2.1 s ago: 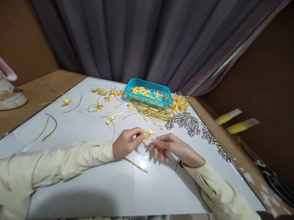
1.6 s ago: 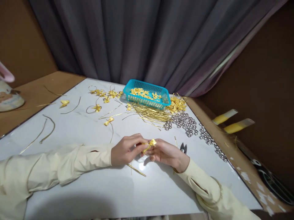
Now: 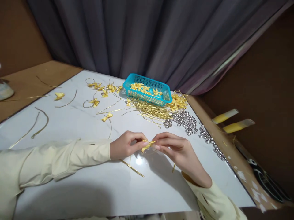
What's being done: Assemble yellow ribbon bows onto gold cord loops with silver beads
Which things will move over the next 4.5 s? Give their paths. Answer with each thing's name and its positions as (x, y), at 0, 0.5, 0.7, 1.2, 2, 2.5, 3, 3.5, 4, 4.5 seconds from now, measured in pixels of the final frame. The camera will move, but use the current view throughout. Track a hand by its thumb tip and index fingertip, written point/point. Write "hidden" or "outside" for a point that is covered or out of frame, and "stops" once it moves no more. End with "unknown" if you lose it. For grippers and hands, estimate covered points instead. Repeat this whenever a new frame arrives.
yellow ribbon bow with gold cord loop and silver bead: (148, 145) (150, 144) (150, 142) (150, 139) (151, 137) (151, 138) (151, 138) (151, 140) (150, 143) (149, 144)
left hand: (148, 143)/(147, 149) (147, 143)/(146, 148) (148, 141)/(146, 146) (150, 138)/(146, 143) (150, 136)/(148, 142) (149, 137)/(148, 142) (150, 137)/(148, 142) (150, 139)/(147, 144) (149, 142)/(146, 147) (149, 143)/(145, 148)
right hand: (155, 147)/(152, 148) (160, 142)/(158, 144) (162, 140)/(161, 144) (157, 147)/(154, 150) (156, 144)/(153, 149) (155, 145)/(152, 151) (155, 145)/(153, 153) (154, 147)/(152, 154) (154, 147)/(153, 154) (158, 147)/(156, 156)

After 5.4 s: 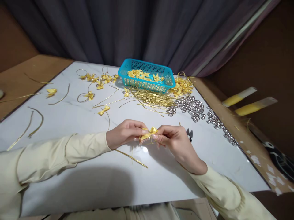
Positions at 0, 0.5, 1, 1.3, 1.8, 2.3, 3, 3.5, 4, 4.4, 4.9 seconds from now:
right hand: (152, 136)/(155, 143) (151, 135)/(156, 142) (157, 137)/(156, 145) (157, 137)/(155, 144) (156, 137)/(154, 144) (153, 135)/(157, 144) (154, 136)/(159, 144) (154, 136)/(159, 144) (154, 136)/(158, 144) (156, 136)/(156, 144) (161, 136)/(154, 144)

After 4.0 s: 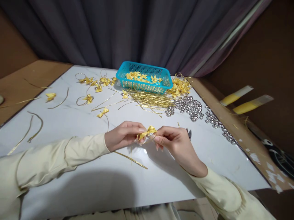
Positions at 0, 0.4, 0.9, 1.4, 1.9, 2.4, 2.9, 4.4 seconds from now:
yellow ribbon bow with gold cord loop and silver bead: (148, 132) (148, 134) (146, 135) (147, 135) (146, 136) (145, 132) (146, 135) (144, 141)
left hand: (147, 131)/(146, 137) (146, 133)/(145, 139) (146, 135)/(143, 141) (147, 135)/(143, 141) (147, 136)/(143, 141) (147, 133)/(144, 138) (147, 136)/(144, 140) (147, 139)/(142, 143)
right hand: (152, 136)/(156, 145) (154, 137)/(154, 144) (159, 137)/(153, 145) (154, 138)/(151, 144) (153, 138)/(152, 146) (148, 135)/(149, 143) (147, 138)/(146, 145) (147, 133)/(155, 144)

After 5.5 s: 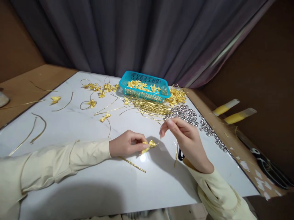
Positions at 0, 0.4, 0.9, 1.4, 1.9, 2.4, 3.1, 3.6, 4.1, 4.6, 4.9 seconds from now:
yellow ribbon bow with gold cord loop and silver bead: (150, 145) (147, 148) (149, 148) (149, 147) (150, 144) (150, 144) (151, 145) (152, 146) (152, 149) (152, 148) (151, 151)
left hand: (149, 146)/(145, 152) (149, 147)/(145, 151) (150, 146)/(147, 152) (148, 146)/(146, 152) (148, 145)/(146, 151) (148, 144)/(146, 150) (152, 143)/(149, 153) (151, 142)/(147, 154) (154, 146)/(151, 157) (152, 145)/(152, 153) (152, 148)/(151, 154)
right hand: (167, 123)/(163, 134) (152, 143)/(150, 146) (151, 146)/(153, 150) (151, 148)/(153, 151) (152, 147)/(153, 149) (161, 137)/(159, 138) (154, 146)/(153, 152) (158, 147)/(158, 154) (158, 151)/(157, 155) (158, 150)/(157, 155) (158, 153)/(156, 158)

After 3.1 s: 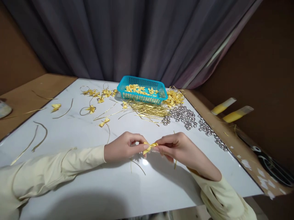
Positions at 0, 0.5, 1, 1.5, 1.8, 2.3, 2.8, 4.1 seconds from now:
yellow ribbon bow with gold cord loop and silver bead: (149, 147) (150, 149) (151, 151) (151, 151) (150, 154) (149, 154) (149, 149) (148, 153)
left hand: (150, 146)/(148, 156) (149, 145)/(146, 157) (152, 148)/(150, 159) (151, 147)/(151, 155) (151, 150)/(150, 157) (150, 152)/(150, 156) (151, 146)/(152, 154) (149, 153)/(150, 155)
right hand: (152, 148)/(152, 155) (156, 149)/(157, 156) (156, 153)/(156, 158) (156, 152)/(156, 157) (156, 155)/(155, 160) (154, 155)/(155, 161) (152, 148)/(152, 148) (150, 151)/(149, 154)

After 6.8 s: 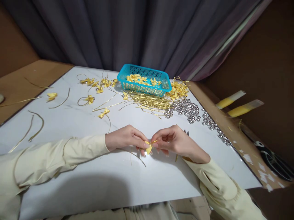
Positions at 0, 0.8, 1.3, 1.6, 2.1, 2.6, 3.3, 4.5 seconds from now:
yellow ribbon bow with gold cord loop and silver bead: (149, 147) (149, 145) (149, 146) (149, 147) (149, 145) (149, 144) (151, 144) (150, 141)
left hand: (150, 148)/(151, 149) (149, 148)/(150, 148) (150, 148)/(150, 150) (148, 155)/(151, 149) (148, 151)/(150, 145) (144, 146)/(149, 139) (153, 143)/(149, 142) (151, 139)/(147, 135)
right hand: (151, 145)/(151, 147) (152, 144)/(151, 146) (153, 146)/(151, 148) (154, 144)/(151, 147) (156, 145)/(152, 147) (156, 144)/(153, 146) (155, 142)/(153, 145) (153, 139)/(156, 144)

